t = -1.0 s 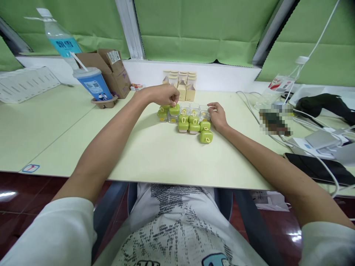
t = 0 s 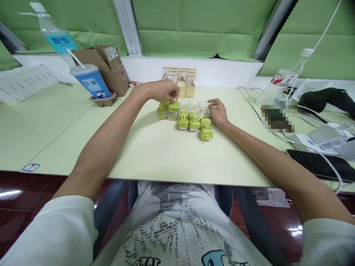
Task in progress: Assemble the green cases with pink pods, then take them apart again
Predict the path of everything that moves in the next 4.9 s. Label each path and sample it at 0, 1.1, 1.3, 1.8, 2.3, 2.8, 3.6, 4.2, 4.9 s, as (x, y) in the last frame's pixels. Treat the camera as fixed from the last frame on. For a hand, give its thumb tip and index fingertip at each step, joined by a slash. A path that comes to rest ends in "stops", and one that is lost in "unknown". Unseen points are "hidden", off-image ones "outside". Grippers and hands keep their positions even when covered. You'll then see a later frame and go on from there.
green case lid with loop: (184, 116) (184, 116) (184, 116) (184, 116) (183, 118) (183, 109) (185, 97) (185, 98) (184, 102)
left hand: (173, 102)/(176, 102) (174, 107)/(175, 106) (173, 111)/(174, 108) (176, 110)/(176, 107) (183, 113)/(183, 115) (183, 103)/(182, 103) (166, 118)/(174, 95) (168, 119)/(177, 105) (168, 117)/(175, 106)

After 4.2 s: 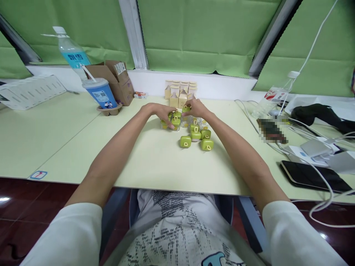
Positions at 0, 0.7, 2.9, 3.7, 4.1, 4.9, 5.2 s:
green case lid with loop: (185, 142) (185, 142) (185, 121) stops
right hand: (180, 116)/(184, 108) (182, 117)/(183, 112) (185, 125)/(183, 120) (182, 120)/(179, 115) (185, 130)/(182, 112) (192, 124)/(193, 113) (192, 126)/(192, 114)

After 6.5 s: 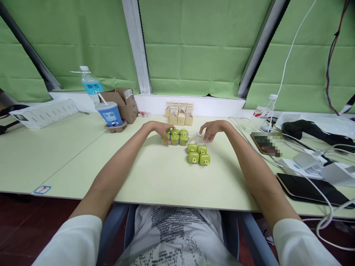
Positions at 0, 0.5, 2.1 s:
green case lid with loop: (192, 149) (192, 149) (192, 131)
right hand: (203, 144)/(200, 135) (200, 137)/(199, 129) (190, 129)/(193, 126)

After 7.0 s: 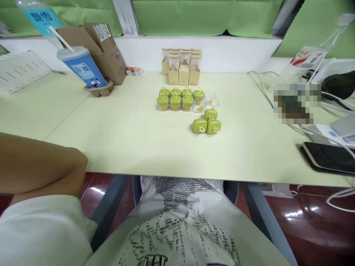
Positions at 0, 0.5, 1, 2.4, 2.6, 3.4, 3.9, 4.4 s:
green case lid with loop: (200, 126) (199, 125) (198, 95) (199, 103) stops
green case lid with loop: (211, 115) (211, 115) (211, 115) (211, 115) (209, 116) (212, 88) (211, 91) (210, 93)

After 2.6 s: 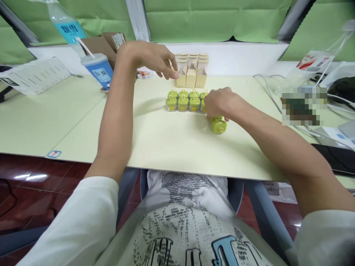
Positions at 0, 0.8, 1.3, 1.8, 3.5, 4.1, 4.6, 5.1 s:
green case lid with loop: (215, 117) (218, 91) (218, 93) (216, 95) stops
green case lid with loop: (219, 126) (219, 126) (219, 126) (219, 126) (219, 126) (218, 93) (218, 100) (220, 100)
left hand: (179, 79)/(175, 73) (182, 89)/(175, 82) (183, 99)/(179, 86) (182, 99)/(178, 88) (180, 97)/(182, 86) stops
right hand: (190, 120)/(195, 108) (206, 92)/(215, 89) (202, 92)/(215, 93) (204, 94)/(217, 94) (211, 107)/(220, 101) (218, 105)/(213, 97) (214, 109)/(215, 99) (214, 109)/(216, 99)

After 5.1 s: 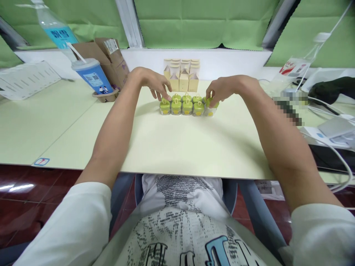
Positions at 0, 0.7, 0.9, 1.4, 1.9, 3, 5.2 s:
left hand: (174, 102)/(174, 91) (173, 101)/(174, 91) (172, 101)/(174, 92) (169, 100)/(172, 95) (162, 72)/(169, 91) (170, 103)/(159, 88) (171, 115)/(167, 104)
right hand: (206, 112)/(208, 103) (209, 112)/(208, 103) (209, 110)/(210, 102) (200, 103)/(208, 98) (219, 70)/(214, 84) (207, 99)/(215, 85) (197, 119)/(211, 87)

